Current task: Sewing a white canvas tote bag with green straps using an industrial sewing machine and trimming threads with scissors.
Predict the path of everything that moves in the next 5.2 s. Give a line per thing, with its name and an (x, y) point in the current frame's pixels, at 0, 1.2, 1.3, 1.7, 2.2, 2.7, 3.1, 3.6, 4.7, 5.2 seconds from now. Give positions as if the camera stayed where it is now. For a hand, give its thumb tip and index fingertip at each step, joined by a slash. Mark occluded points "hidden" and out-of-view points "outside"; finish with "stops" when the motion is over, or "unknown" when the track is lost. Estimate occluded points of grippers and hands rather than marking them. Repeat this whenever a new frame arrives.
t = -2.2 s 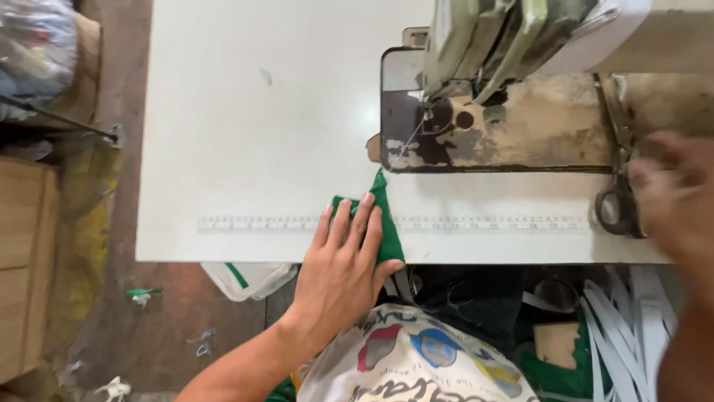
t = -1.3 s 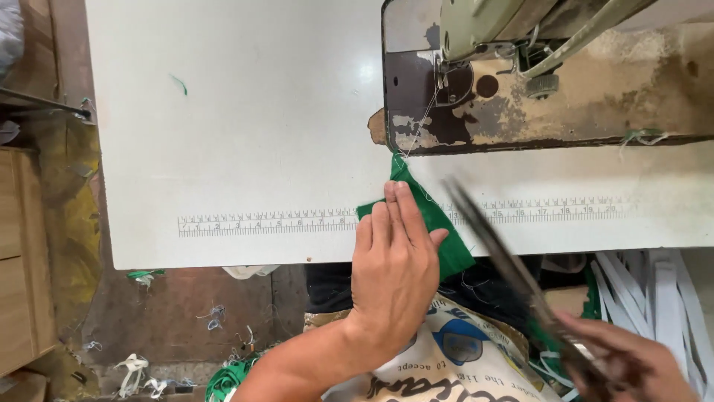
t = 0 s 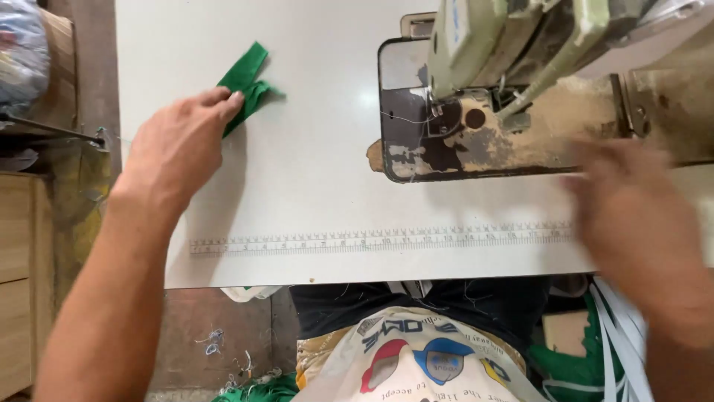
green zipper strip: (241, 87) (396, 64) (403, 65) (402, 66) (402, 63) (401, 64) (402, 63) (411, 22) (406, 13) (406, 24)
left hand: (203, 128)/(244, 96) (399, 141)/(415, 115) (398, 141)/(418, 114) (387, 143)/(413, 119) (401, 145)/(407, 99) (411, 142)/(408, 98) (410, 143)/(414, 91) (422, 111)/(428, 76) (431, 103)/(425, 69) (425, 100)/(424, 63)
right hand: (560, 190)/(562, 144) (504, 97)/(525, 103) (515, 98)/(536, 112) (418, 159)/(423, 152) (431, 144)/(432, 142) (441, 143)/(449, 125) (420, 193)/(420, 153) (423, 169)/(432, 122) (461, 106)/(475, 96) (452, 113)/(467, 101)

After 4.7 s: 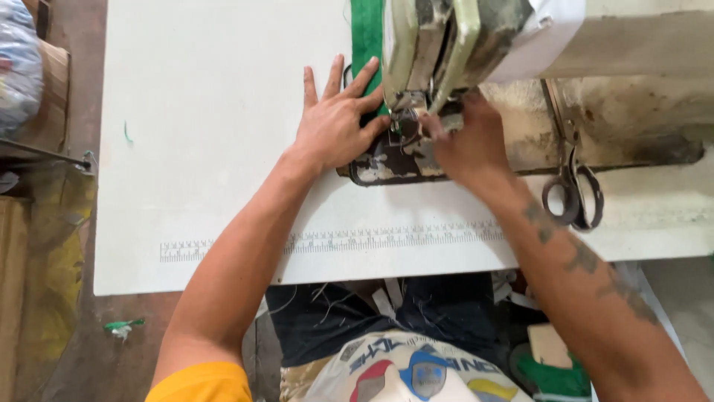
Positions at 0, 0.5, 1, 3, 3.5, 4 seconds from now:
large metal scissors: (567, 159) (567, 159) (567, 159) (567, 159) (590, 176) (414, 305)
green zipper strip: (367, 39) (367, 49) (364, 55) outside (189, 173) (206, 184)
left hand: (392, 116)/(388, 88) (387, 114)/(387, 83) (387, 115)/(384, 90) (273, 21)/outside (278, 214)/(275, 208) (293, 248)/(296, 224)
right hand: (419, 119)/(432, 111) (414, 127)/(429, 117) (658, 162)/(671, 142) unknown

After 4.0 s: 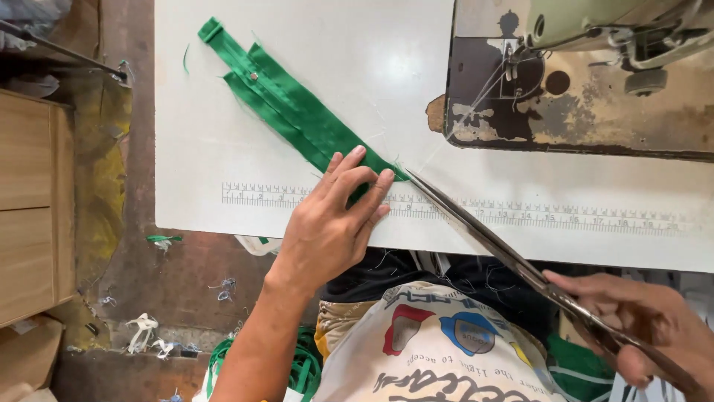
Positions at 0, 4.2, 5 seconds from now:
large metal scissors: (563, 301) hidden outside
green zipper strip: (296, 115) hidden outside
white canvas tote bag with green straps: hidden outside (335, 120)
left hand: (385, 203)/(392, 176) outside (530, 77)/outside
right hand: (607, 359)/(554, 274) outside/(278, 387) (636, 111)/(581, 32)

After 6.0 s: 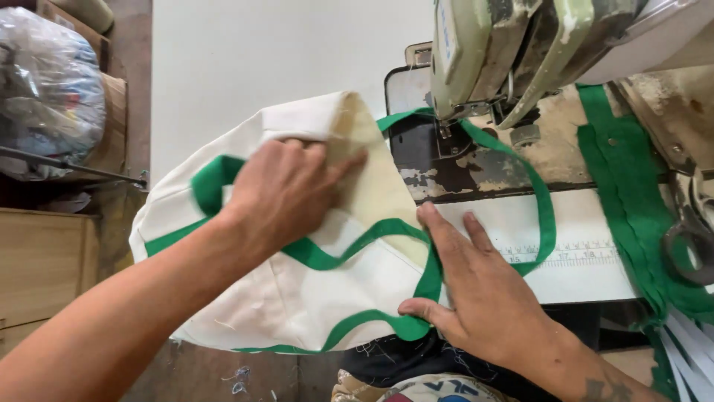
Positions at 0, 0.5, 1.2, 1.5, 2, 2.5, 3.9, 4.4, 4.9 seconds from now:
white canvas tote bag with green straps: (296, 240) (340, 248) (334, 272) (320, 277) (315, 272) (321, 281) (315, 258) (314, 266) (310, 268)
left hand: (341, 190)/(366, 144) (327, 212)/(360, 132) (304, 157)/(320, 158) (301, 175)/(319, 171) (294, 187)/(313, 163) (344, 143)/(355, 153) (344, 178)/(373, 161) (342, 179)/(355, 169) (338, 179)/(318, 188)
right hand: (403, 308)/(415, 217) (531, 149)/(555, 148) (480, 327)/(434, 280) (442, 359)/(405, 333) (350, 259)/(342, 185) (397, 303)/(421, 273) (371, 236)/(358, 209) (394, 247)/(391, 231) (395, 261)/(374, 243)

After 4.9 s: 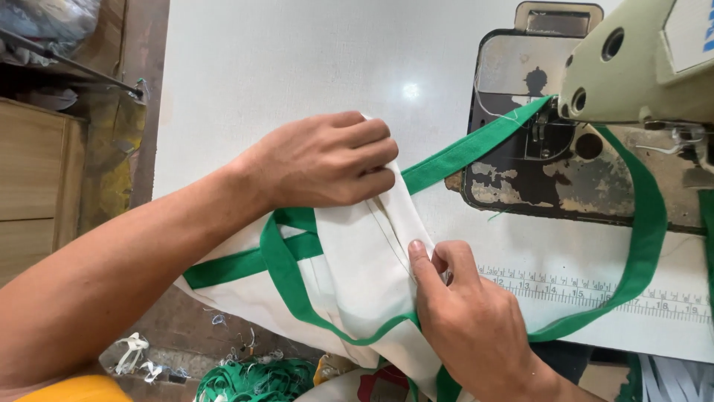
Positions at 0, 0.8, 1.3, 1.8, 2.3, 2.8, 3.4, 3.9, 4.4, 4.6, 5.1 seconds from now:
green zipper strip: (707, 229) (707, 229) (707, 229) (707, 229) (707, 229) (707, 229) (707, 229) (707, 229) (707, 229) (707, 229) (708, 313)
white canvas tote bag with green straps: (340, 262) (331, 257) (370, 208) (370, 199) (378, 193) (401, 222) (404, 218) (402, 209) (415, 212) (443, 194) (446, 230)
left hand: (394, 167)/(368, 172) (408, 217)/(381, 157) (484, 153)/(485, 82) (478, 142)/(476, 71) (499, 139)/(501, 66) (524, 194)/(527, 121) (517, 197)/(534, 148) (518, 200)/(526, 59) (517, 198)/(535, 61) (467, 292)/(526, 285) (470, 322)/(481, 319)
right hand: (436, 272)/(417, 248) (416, 284)/(419, 236) (541, 194)/(587, 177) (693, 121)/(697, 128) (696, 147)/(694, 139) (507, 224)/(514, 177) (490, 243)/(508, 164) (496, 241)/(528, 150) (519, 228)/(551, 149) (708, 305)/outside (700, 354)/outside

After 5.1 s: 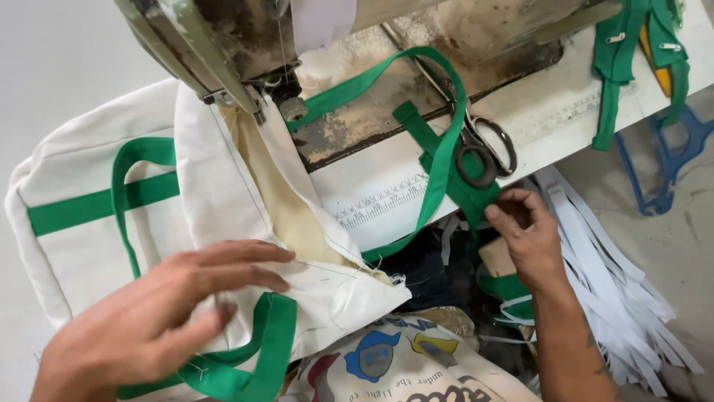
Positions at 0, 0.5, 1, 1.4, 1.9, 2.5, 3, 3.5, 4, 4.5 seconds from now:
green zipper strip: (460, 181) (549, 295) (227, 214) (233, 166) (280, 207) (255, 199) (252, 180) (251, 176) (250, 178) (242, 178)
white canvas tote bag with green straps: (195, 246) (207, 232) (195, 261) (186, 254) (210, 247) (200, 236) (193, 224) (192, 222) (188, 217) (194, 222)
left hand: (245, 304)/(287, 290) (249, 208)/(241, 197) (167, 198)/(184, 166) (272, 183)/(264, 158) (280, 189)/(257, 142) (286, 190)/(254, 139) (285, 180)/(255, 125) (287, 183)/(248, 133) (282, 180)/(259, 130) (279, 176)/(258, 127)
right hand: (488, 207)/(498, 202) (542, 315)/(527, 286) (317, 238)/(271, 185) (299, 230)/(282, 181) (307, 191)/(317, 171) (293, 147)/(293, 130) (298, 161)/(282, 131) (297, 174)/(278, 124) (358, 113)/(372, 112) (305, 176)/(282, 121)

